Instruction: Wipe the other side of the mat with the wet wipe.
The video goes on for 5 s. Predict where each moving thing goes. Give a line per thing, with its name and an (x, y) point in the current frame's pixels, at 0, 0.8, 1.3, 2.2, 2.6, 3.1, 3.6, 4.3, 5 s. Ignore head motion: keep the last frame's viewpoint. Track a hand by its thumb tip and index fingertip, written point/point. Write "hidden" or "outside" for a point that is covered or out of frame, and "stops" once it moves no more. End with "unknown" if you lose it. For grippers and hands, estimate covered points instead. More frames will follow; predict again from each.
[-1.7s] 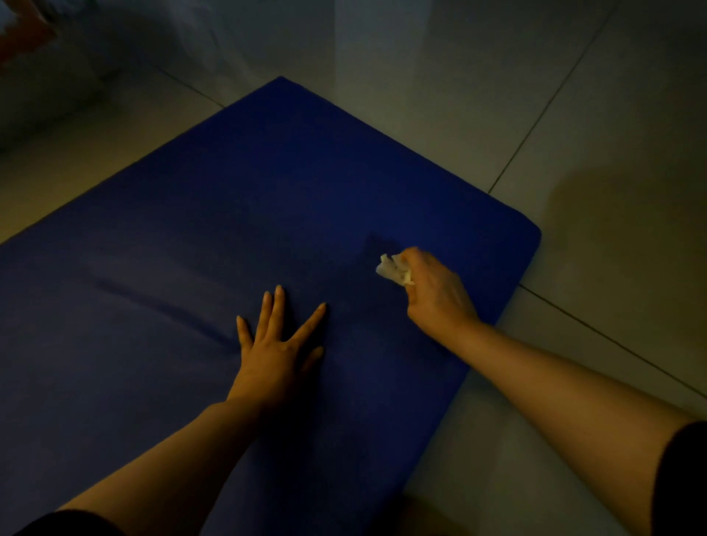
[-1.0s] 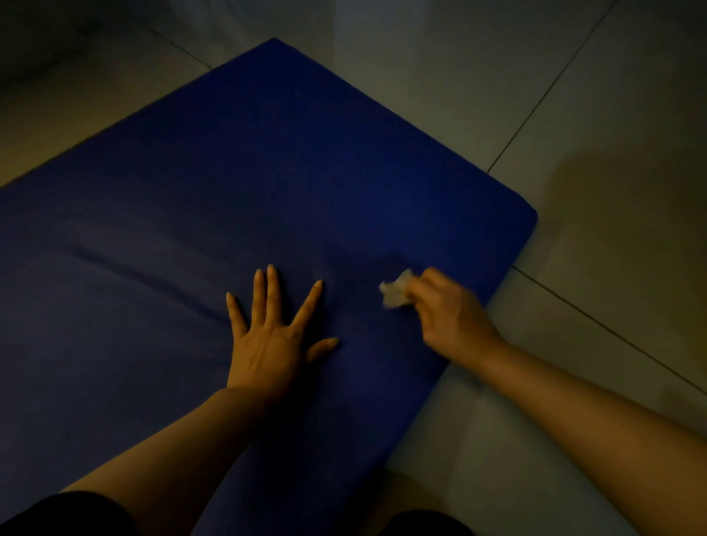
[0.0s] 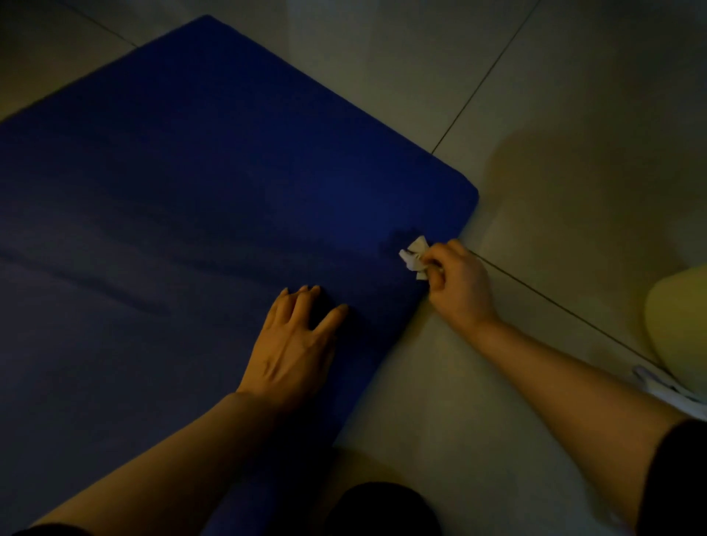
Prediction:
crumpled white wet wipe: (416, 256) (397, 230) (363, 195) (286, 151) (254, 138) (223, 158) (234, 117) (163, 127) (141, 113)
left hand: (330, 333)/(338, 304) (348, 317)/(348, 283) (283, 256)/(288, 235) (224, 177)/(230, 153) (216, 171)/(214, 142) (216, 171)/(215, 143) (196, 156)/(205, 141) (171, 144)/(147, 113) (161, 130)/(126, 104)
right hand: (434, 267)/(424, 266) (411, 237)/(411, 242) (379, 196)/(377, 201) (304, 155)/(302, 163) (271, 143)/(269, 145) (236, 154)/(235, 162) (246, 120)/(245, 117) (181, 120)/(177, 124) (154, 113)/(154, 124)

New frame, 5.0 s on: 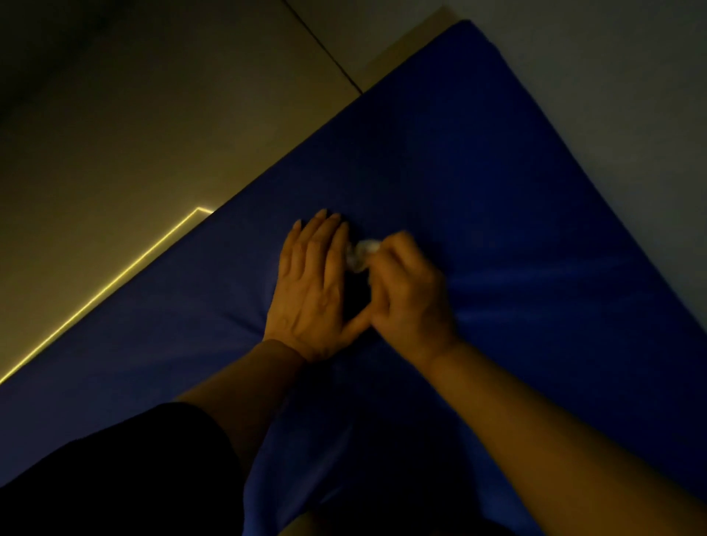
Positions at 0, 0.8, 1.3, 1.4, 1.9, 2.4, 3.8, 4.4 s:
crumpled white wet wipe: (363, 254) (325, 200) (291, 184) (312, 131) (395, 61) (393, 77) (415, 244) (470, 217)
left hand: (387, 289)/(339, 218) (365, 263)/(294, 205) (364, 261)/(296, 207) (362, 261)/(291, 209) (368, 233)/(317, 187) (388, 211)/(345, 170) (395, 202)/(340, 167) (393, 213)/(346, 163)
right hand: (385, 264)/(377, 272) (348, 212)/(341, 207) (313, 195)/(301, 180) (330, 141)/(319, 126) (412, 82)/(401, 77) (406, 115)/(400, 90) (435, 253)/(417, 241) (497, 230)/(482, 220)

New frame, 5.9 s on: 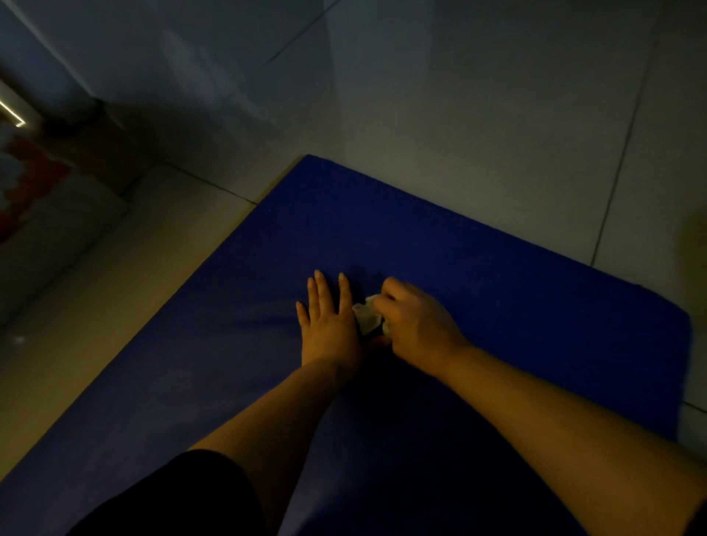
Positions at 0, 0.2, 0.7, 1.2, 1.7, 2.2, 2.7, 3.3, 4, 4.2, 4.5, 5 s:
crumpled white wet wipe: (370, 315) (403, 271) (420, 290) (444, 343) (472, 370) (513, 352) (543, 326) (534, 387) (603, 358) (570, 455) (613, 417) (600, 458)
left hand: (389, 331)/(339, 268) (388, 333)/(345, 269) (389, 331)/(346, 268) (427, 360)/(410, 322) (435, 363)/(407, 324) (446, 352)/(420, 320) (480, 362)/(431, 318) (485, 374)/(467, 334) (485, 386)/(494, 349) (532, 403)/(534, 369) (556, 403)/(538, 367) (553, 419)/(563, 369)
right hand: (383, 324)/(377, 311) (419, 273)/(413, 258) (440, 296)/(430, 278) (466, 355)/(459, 349) (495, 364)/(496, 375) (536, 349)/(531, 355) (562, 340)/(556, 326) (557, 388)/(559, 394) (633, 369)/(621, 360) (600, 462)/(598, 469) (644, 424)/(642, 431) (631, 453)/(623, 460)

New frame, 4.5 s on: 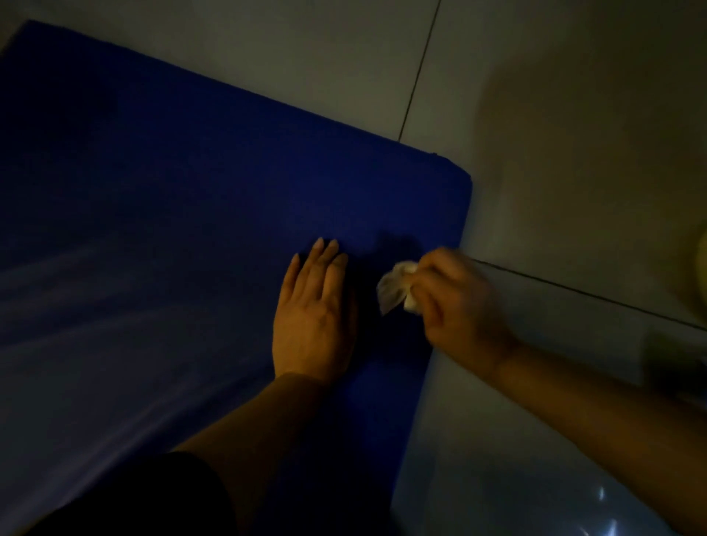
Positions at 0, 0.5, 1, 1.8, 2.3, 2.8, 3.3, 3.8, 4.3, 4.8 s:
crumpled white wet wipe: (398, 286) (386, 326) (405, 329) (433, 297) (412, 219) (382, 176) (351, 183) (277, 207) (274, 194) (279, 152)
left hand: (348, 286)/(339, 255) (360, 301)/(358, 252) (360, 303)/(368, 252) (365, 289)/(372, 251) (357, 250)/(340, 209) (360, 247)/(336, 203) (368, 246)/(310, 166) (326, 277)/(255, 168) (325, 270)/(249, 164) (320, 271)/(199, 186)
right hand: (420, 286)/(420, 293) (409, 314)/(406, 322) (421, 312)/(419, 323) (456, 294)/(435, 286) (431, 217)/(427, 220) (402, 184)/(397, 177) (369, 189)/(365, 176) (289, 224)/(286, 216) (289, 205)/(282, 197) (300, 160)/(297, 158)

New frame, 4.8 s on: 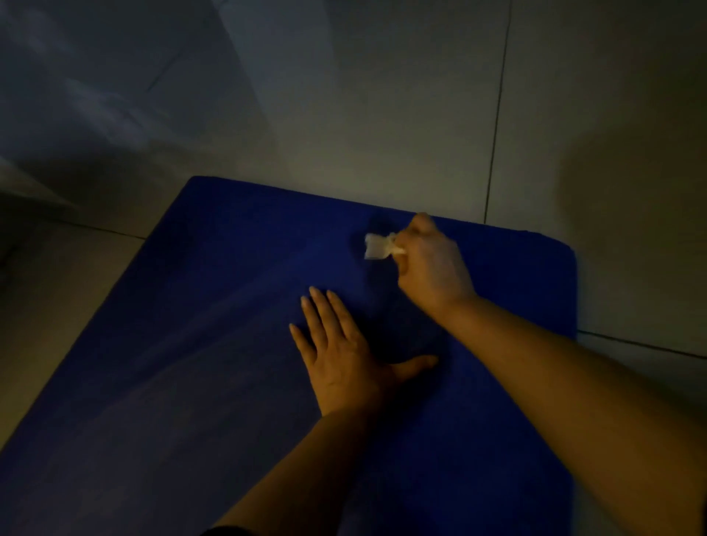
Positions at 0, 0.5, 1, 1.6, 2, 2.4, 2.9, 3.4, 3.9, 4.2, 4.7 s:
crumpled white wet wipe: (382, 246) (357, 240) (294, 261) (260, 267) (242, 274) (229, 276) (211, 245) (199, 224) (183, 204) (160, 246) (158, 221)
left hand: (439, 356)/(321, 283) (306, 304)/(274, 275) (273, 297)/(239, 266) (279, 297)/(216, 282) (279, 296)/(219, 286) (281, 297)/(219, 283) (278, 299)/(213, 294) (219, 300)/(194, 289) (163, 274)/(135, 266) (168, 274)/(140, 267) (170, 275)/(136, 267)
right hand: (401, 251)/(397, 250) (378, 243)/(376, 249) (310, 259)/(315, 267) (278, 258)/(284, 267) (253, 260)/(264, 274) (247, 272)/(250, 277) (229, 240)/(231, 243) (217, 216)/(219, 222) (203, 201)/(206, 212) (170, 235)/(182, 244) (168, 214)/(178, 225)

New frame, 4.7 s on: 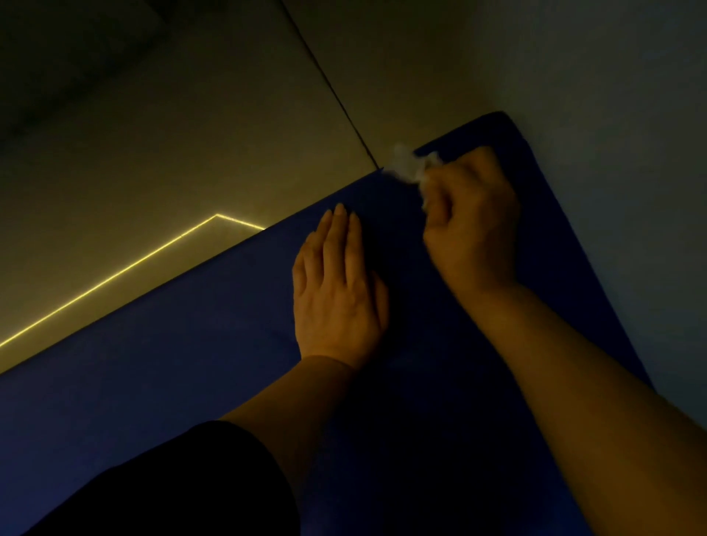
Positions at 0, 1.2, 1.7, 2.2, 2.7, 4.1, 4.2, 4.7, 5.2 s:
crumpled white wet wipe: (413, 166) (436, 143) (481, 106) (500, 140) (533, 221) (557, 292) (546, 308) (610, 302) (599, 293)
left hand: (375, 261)/(343, 209) (432, 303)/(405, 225) (429, 294)/(418, 235) (427, 294)/(433, 248) (424, 309)/(451, 252) (525, 332)/(518, 282) (522, 331)/(520, 282) (528, 330)/(514, 279) (522, 330)/(522, 284)
right hand: (437, 176)/(430, 192) (461, 156)/(456, 165) (506, 125)/(493, 129) (537, 153)/(521, 170) (570, 232)/(552, 249) (560, 320)/(575, 326) (543, 335)/(564, 341) (600, 328)/(615, 325) (593, 326)/(612, 313)

